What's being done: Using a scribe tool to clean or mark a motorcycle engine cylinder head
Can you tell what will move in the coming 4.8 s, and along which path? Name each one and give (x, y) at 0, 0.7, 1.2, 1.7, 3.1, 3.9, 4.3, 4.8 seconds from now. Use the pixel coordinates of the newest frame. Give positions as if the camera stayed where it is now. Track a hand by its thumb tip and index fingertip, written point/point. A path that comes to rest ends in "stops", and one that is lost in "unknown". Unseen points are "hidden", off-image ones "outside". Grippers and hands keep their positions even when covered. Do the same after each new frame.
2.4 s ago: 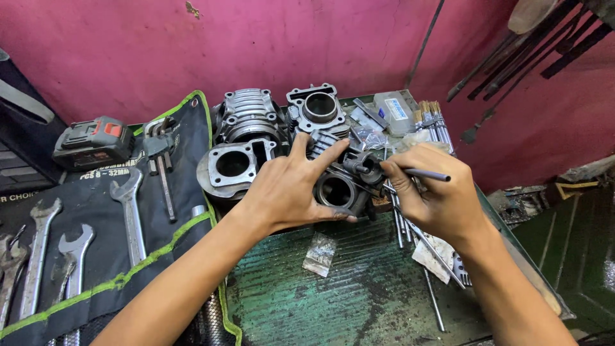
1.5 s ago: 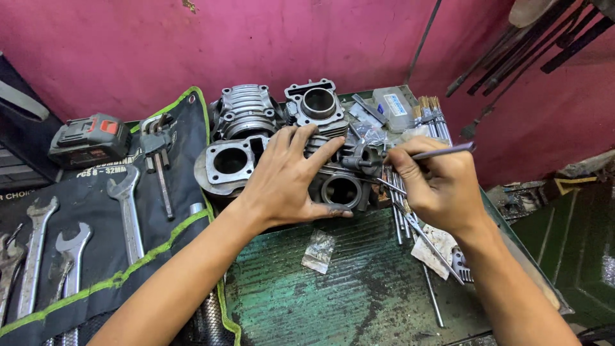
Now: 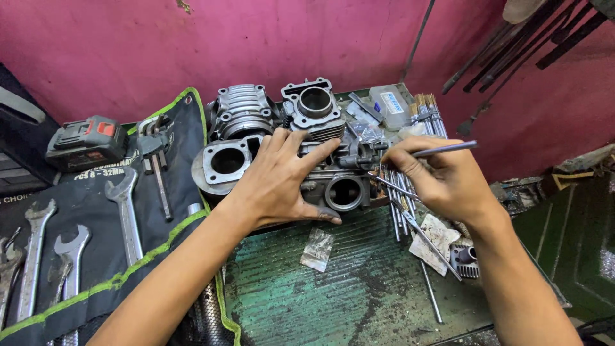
metal scribe tool: (428, 152) (461, 134) (420, 168) (447, 153) (437, 163) (412, 200) (408, 198) (387, 189)
finned aluminium cylinder head: (334, 177) (338, 178) (338, 177) (341, 178) (339, 181) (334, 181) (335, 172) (328, 163)
left hand: (337, 226)/(337, 141) (330, 221)/(338, 141) (334, 219)/(333, 141) (355, 224)/(337, 146) (354, 231)/(336, 145) (332, 236)/(331, 150) (338, 220)/(331, 132) (330, 206)/(323, 126)
right hand: (390, 153)/(387, 162) (423, 139)/(413, 160) (386, 167)/(381, 171) (411, 152)/(406, 164) (394, 168)/(391, 167) (370, 201)/(365, 195) (368, 201)/(364, 199) (356, 187)/(346, 167)

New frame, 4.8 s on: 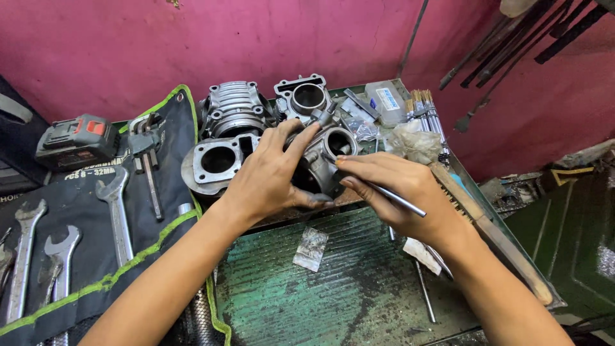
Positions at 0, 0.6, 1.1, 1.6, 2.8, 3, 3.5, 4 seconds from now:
metal scribe tool: (378, 188) (395, 189) (388, 200) (378, 205) (408, 190) (402, 194) (360, 230) (364, 222)
finned aluminium cylinder head: (320, 161) (322, 163) (321, 161) (322, 162) (332, 189) (329, 184) (321, 165) (323, 168)
left hand: (323, 205)/(315, 124) (315, 222)/(315, 128) (314, 222)/(311, 127) (316, 222)/(313, 128) (329, 249)/(337, 161) (324, 243)/(327, 150) (313, 213)/(296, 121) (316, 215)/(302, 129)
right hand: (347, 186)/(337, 166) (361, 188)/(347, 170) (357, 201)/(339, 183) (352, 216)/(341, 203) (369, 191)/(356, 176) (367, 198)/(356, 168) (342, 220)/(319, 204) (347, 211)/(322, 196)

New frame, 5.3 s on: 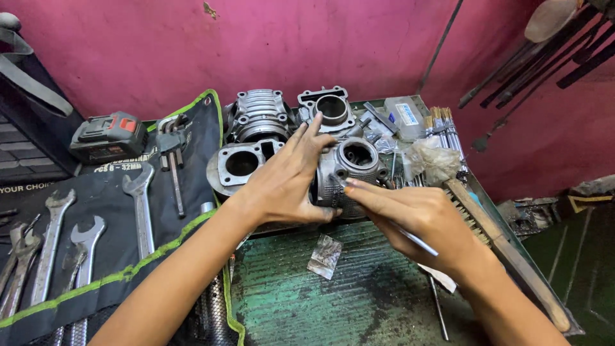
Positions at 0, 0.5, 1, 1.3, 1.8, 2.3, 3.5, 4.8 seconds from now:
metal scribe tool: (386, 217) (399, 217) (391, 218) (388, 224) (388, 237) (389, 232) (389, 229) (389, 238)
left hand: (338, 217)/(335, 139) (338, 228)/(330, 133) (329, 221)/(332, 136) (326, 217)/(332, 139) (322, 221)/(332, 139) (324, 220)/(332, 138) (315, 221)/(331, 139) (317, 221)/(329, 138)
right hand: (370, 212)/(349, 191) (374, 211)/(359, 190) (376, 212)/(353, 192) (369, 217)/(348, 199) (364, 224)/(346, 206) (366, 219)/(350, 201) (370, 220)/(349, 204) (372, 234)/(355, 215)

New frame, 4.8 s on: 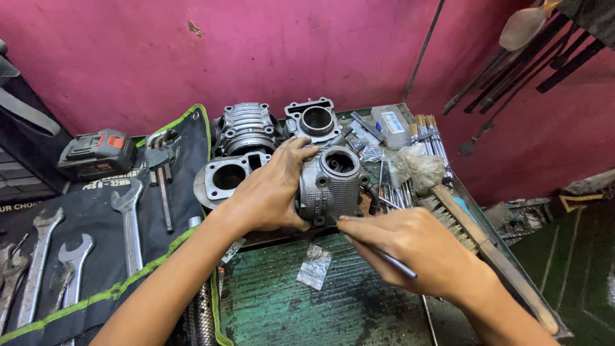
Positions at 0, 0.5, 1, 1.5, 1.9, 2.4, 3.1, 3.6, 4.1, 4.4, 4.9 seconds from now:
metal scribe tool: (372, 247) (372, 236) (371, 237) (374, 243) (365, 238) (374, 235) (376, 229) (375, 235) (360, 245) stops
right hand: (355, 244)/(338, 225) (362, 227)/(338, 208) (362, 232)/(341, 211) (355, 233)/(339, 214) (360, 235)/(337, 212) (358, 229)/(341, 209) (366, 223)/(344, 202) (363, 227)/(341, 207) (349, 232)/(326, 214) stops

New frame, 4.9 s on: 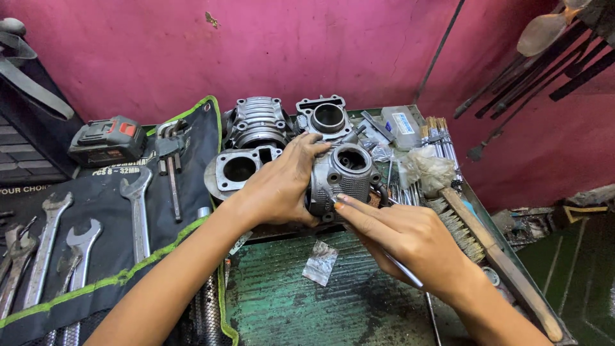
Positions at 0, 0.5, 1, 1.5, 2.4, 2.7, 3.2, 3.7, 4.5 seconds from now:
metal scribe tool: (375, 237) (362, 253) (367, 238) (360, 247) (358, 246) (365, 247) (361, 254) (385, 243) (384, 243)
right hand: (363, 226)/(341, 208) (359, 249)/(332, 226) (358, 225)/(336, 205) (365, 247)/(332, 220) (358, 241)/(329, 218) (359, 233)/(334, 214) (366, 257)/(333, 232) (373, 230)/(351, 210) (375, 235)/(359, 213)

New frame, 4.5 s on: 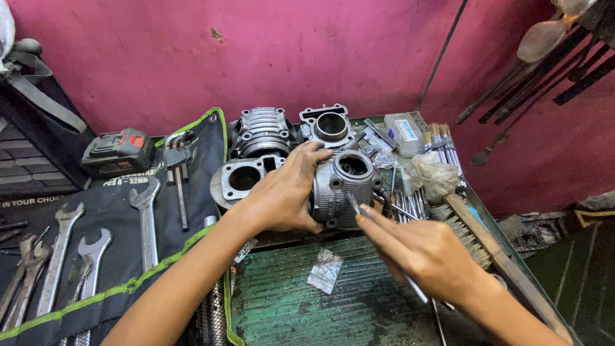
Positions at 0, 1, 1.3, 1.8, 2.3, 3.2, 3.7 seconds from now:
metal scribe tool: (388, 250) (406, 239) (403, 264) (399, 243) (397, 249) (397, 276) (390, 280)
right hand: (379, 242)/(363, 220) (396, 226)/(378, 208) (398, 260)/(374, 234) (400, 236)/(374, 216) (399, 234)/(370, 216) (394, 268)/(373, 247) (373, 271)/(359, 250)

